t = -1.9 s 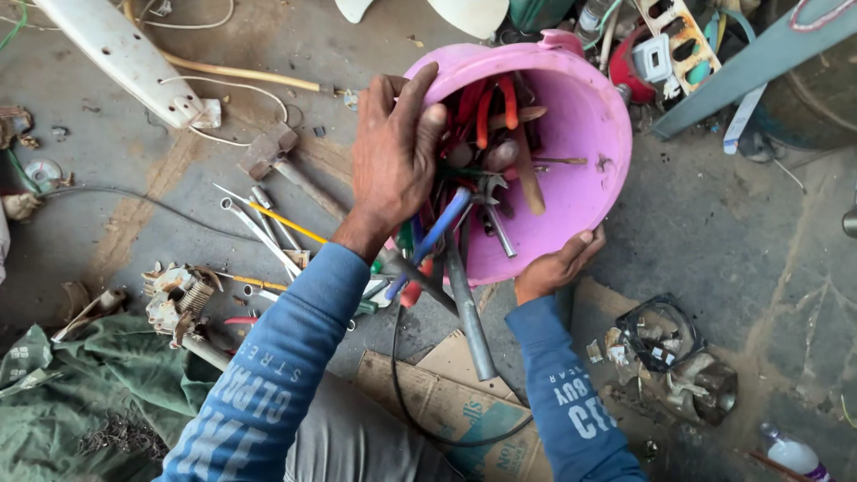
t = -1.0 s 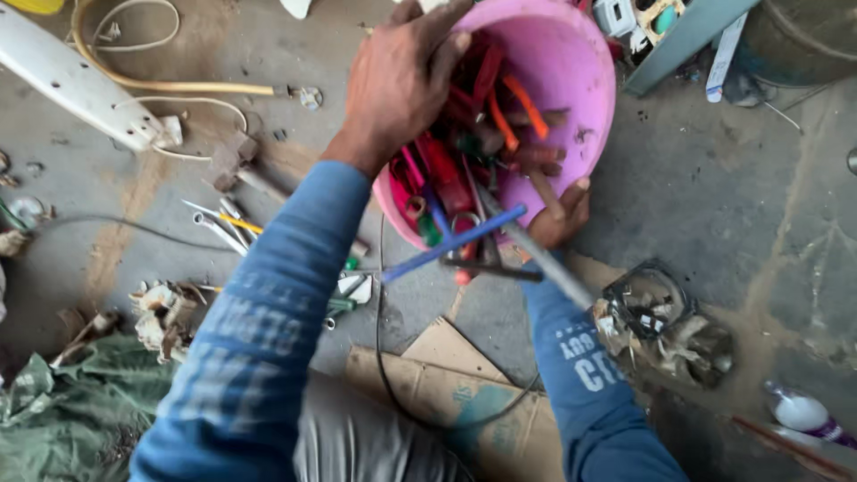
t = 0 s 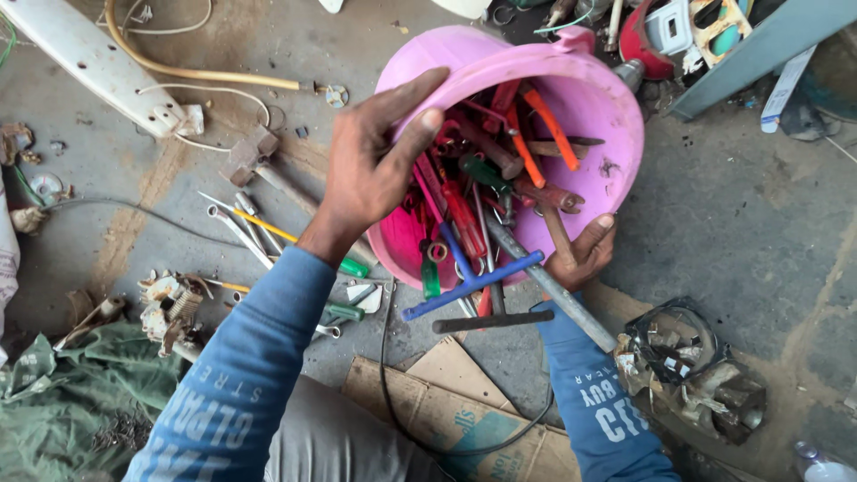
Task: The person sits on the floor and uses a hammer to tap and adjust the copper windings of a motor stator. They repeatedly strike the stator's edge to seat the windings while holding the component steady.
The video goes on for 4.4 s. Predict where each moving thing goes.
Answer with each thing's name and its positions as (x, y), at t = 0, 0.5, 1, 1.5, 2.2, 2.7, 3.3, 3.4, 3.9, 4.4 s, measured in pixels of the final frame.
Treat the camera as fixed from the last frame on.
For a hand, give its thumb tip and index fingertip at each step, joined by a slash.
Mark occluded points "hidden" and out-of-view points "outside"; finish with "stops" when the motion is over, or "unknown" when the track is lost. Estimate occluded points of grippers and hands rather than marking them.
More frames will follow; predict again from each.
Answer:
pink plastic bucket of tools: (506, 161) (468, 163) (430, 158) (415, 162) (385, 169) (397, 169) (370, 176) (370, 174) (375, 173) (367, 171)
left hand: (440, 115)/(441, 68) (353, 154)/(351, 113) (292, 184)/(289, 153) (284, 191)/(278, 160) (255, 224)/(251, 191) (279, 227)/(276, 196) (259, 241)/(258, 211) (261, 241)/(261, 211) (264, 244)/(261, 213) (254, 242)/(254, 209)
right hand: (576, 216)/(570, 205) (570, 200)/(563, 193) (562, 176)/(560, 178) (550, 162)/(543, 142) (515, 128)/(510, 110) (518, 115)/(511, 87) (476, 116)/(479, 86) (475, 117)/(479, 84) (484, 112)/(486, 78) (482, 107)/(482, 77)

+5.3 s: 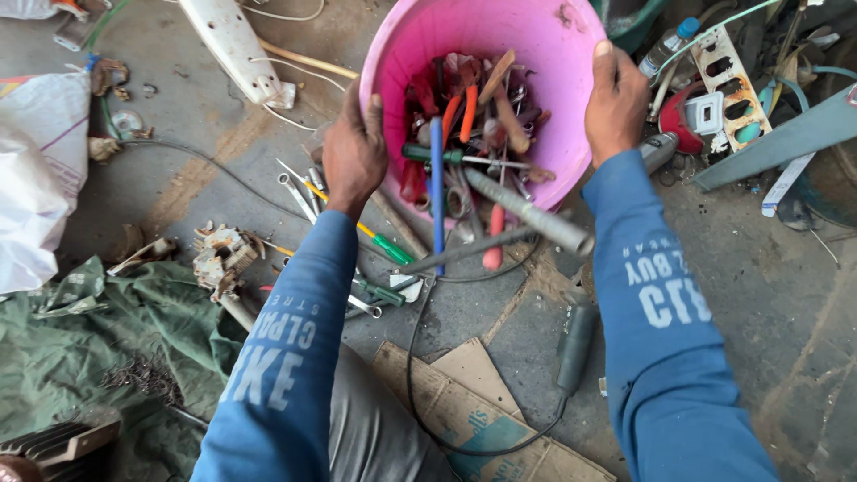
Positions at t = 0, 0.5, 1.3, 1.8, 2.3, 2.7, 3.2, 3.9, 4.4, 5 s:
pink plastic bucket of tools: (482, 100) (475, 85) (518, 66) (500, 50) (492, 50) (475, 55) (476, 48) (487, 74) (455, 73) (467, 108)
left hand: (374, 100)/(361, 81) (341, 173)/(356, 166) (502, 156)/(459, 141) (436, 113)/(409, 66) (426, 109)/(384, 101) (438, 123)/(386, 106) (434, 116)/(388, 102) (414, 90)/(367, 63) (380, 53)/(356, 32) (377, 92)/(367, 77)
right hand: (604, 45)/(592, 48) (600, 27)/(586, 50) (628, 55)/(654, 33) (582, 96)/(629, 81) (502, 129)/(569, 134) (564, 129)/(612, 115) (570, 7)/outside (543, 148)/(579, 113) (553, 1)/outside (574, 72)/(584, 57)

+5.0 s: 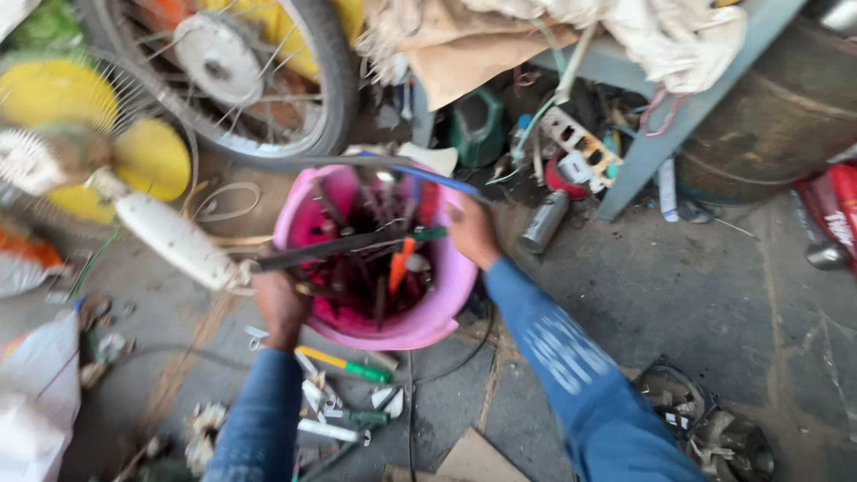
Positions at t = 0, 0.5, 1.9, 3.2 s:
pink plastic bucket of tools: (378, 254) (421, 318) (383, 313) (375, 290)
left hand: (303, 268)/(292, 260) (338, 347)/(323, 310) (302, 359)/(286, 339) (308, 240)/(312, 248)
right hand: (445, 202)/(449, 189) (499, 303)/(509, 289) (479, 287)/(466, 275) (480, 249)/(473, 242)

